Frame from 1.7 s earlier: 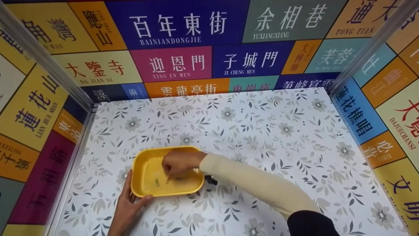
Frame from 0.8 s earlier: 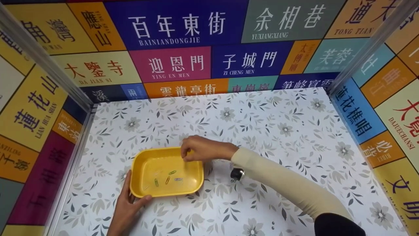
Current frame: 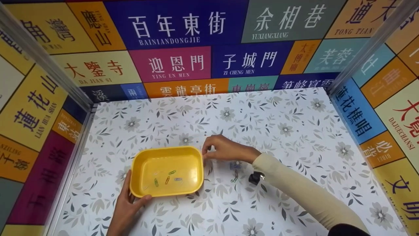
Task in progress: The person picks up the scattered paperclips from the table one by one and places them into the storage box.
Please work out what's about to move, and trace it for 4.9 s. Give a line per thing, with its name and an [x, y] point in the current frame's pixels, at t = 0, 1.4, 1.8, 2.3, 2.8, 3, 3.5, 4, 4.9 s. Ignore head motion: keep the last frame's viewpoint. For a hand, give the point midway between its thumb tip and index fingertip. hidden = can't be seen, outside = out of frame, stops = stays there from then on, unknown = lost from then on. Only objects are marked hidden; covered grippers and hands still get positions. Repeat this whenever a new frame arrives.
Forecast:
right hand: [208, 154] [236, 156] [240, 160] [242, 163] [243, 164] [242, 164] [243, 164] [244, 164] [243, 158]

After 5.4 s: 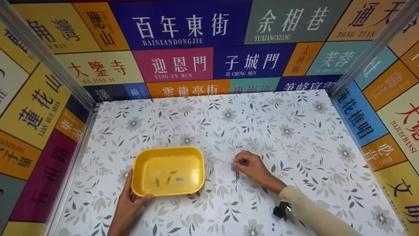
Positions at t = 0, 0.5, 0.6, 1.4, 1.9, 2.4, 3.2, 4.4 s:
blue paperclip: [232, 164] [225, 164] [224, 164] [216, 163] [210, 163] [205, 164] [197, 165] [188, 167]
right hand: [238, 161] [231, 162] [230, 161] [222, 160] [215, 158] [210, 161] [204, 163] [195, 163]

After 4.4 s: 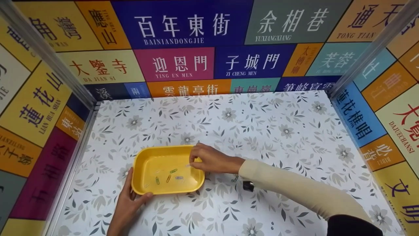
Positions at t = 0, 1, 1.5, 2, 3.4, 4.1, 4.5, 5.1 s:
blue paperclip: [188, 166] [181, 167] [175, 169] [170, 171] [157, 176] [162, 176] stops
right hand: [195, 162] [188, 163] [180, 164] [175, 166] [164, 171] [169, 169] [175, 168] [183, 166]

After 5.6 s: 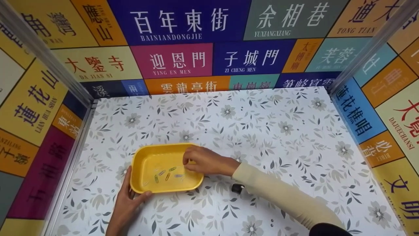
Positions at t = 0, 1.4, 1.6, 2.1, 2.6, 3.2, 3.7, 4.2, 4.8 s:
right hand: [189, 163] [220, 153] [224, 153] [233, 156] [235, 160] stops

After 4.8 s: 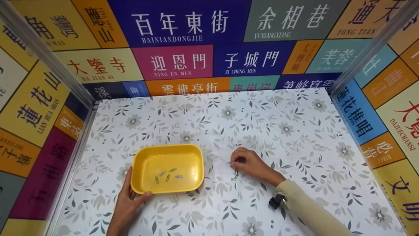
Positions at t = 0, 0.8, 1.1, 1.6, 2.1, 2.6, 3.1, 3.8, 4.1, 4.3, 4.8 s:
blue paperclip: [228, 163] [222, 163] [218, 162] [212, 162] [205, 164] [198, 166] [194, 164] [186, 165] [183, 165] [182, 166] [178, 170]
right hand: [236, 161] [230, 161] [225, 160] [218, 159] [211, 161] [205, 162] [202, 161] [194, 162] [191, 161] [190, 162] [186, 165]

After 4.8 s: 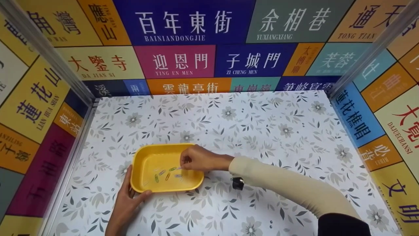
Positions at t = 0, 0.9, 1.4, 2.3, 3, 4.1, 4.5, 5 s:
blue paperclip: [179, 168] [172, 168] [167, 169] [162, 169] [165, 167] stops
right hand: [187, 164] [179, 164] [175, 164] [169, 164] [170, 163] [175, 163] [182, 157] [191, 158]

